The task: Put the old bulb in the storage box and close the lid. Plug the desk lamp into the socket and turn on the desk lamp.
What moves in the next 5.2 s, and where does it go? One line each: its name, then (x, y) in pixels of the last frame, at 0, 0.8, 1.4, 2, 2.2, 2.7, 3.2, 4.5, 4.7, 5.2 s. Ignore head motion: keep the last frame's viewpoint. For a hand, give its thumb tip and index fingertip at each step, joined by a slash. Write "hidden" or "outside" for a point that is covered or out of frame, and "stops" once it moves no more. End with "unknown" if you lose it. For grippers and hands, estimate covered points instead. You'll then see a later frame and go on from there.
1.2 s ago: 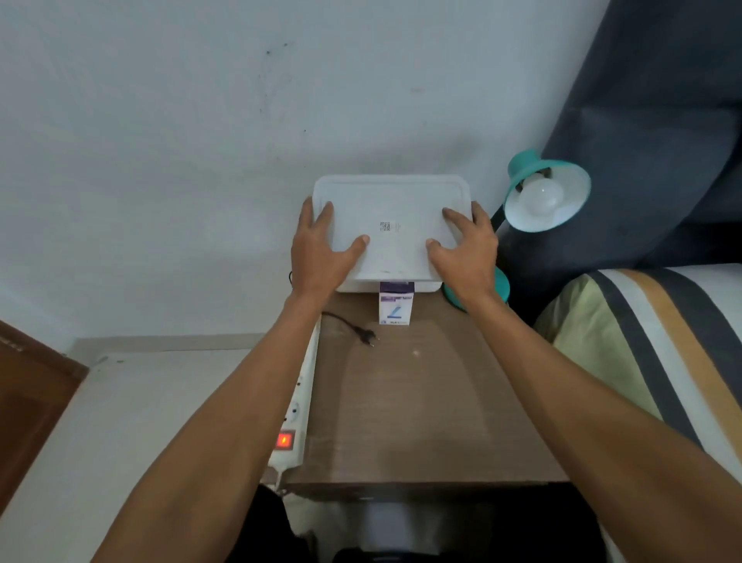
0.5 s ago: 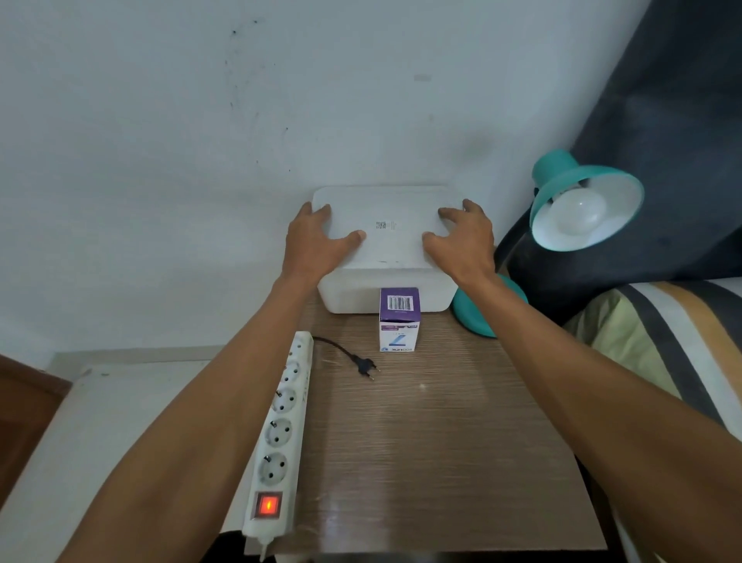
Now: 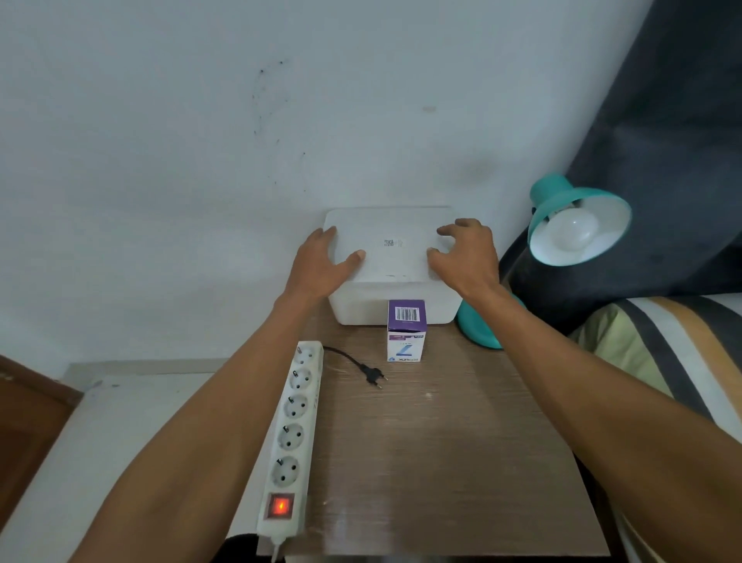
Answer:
black lamp plug with cord: (373, 375) (363, 369) (326, 356) (294, 377) (296, 376) (299, 379) (296, 382) (307, 378) stops
left hand: (363, 249)/(333, 228) (330, 429)/(290, 367) (329, 429)/(290, 370) (325, 434)/(285, 373) (325, 434)/(286, 375) (325, 434)/(285, 374) (325, 437)/(283, 378) (487, 352)/(476, 325) stops
right hand: (434, 249)/(442, 229) (361, 370)/(362, 368) (320, 359)/(320, 350) (291, 376)/(287, 373) (293, 377)/(292, 375) (297, 379)/(297, 379) (302, 387)/(304, 381) (497, 352)/(504, 325) stops

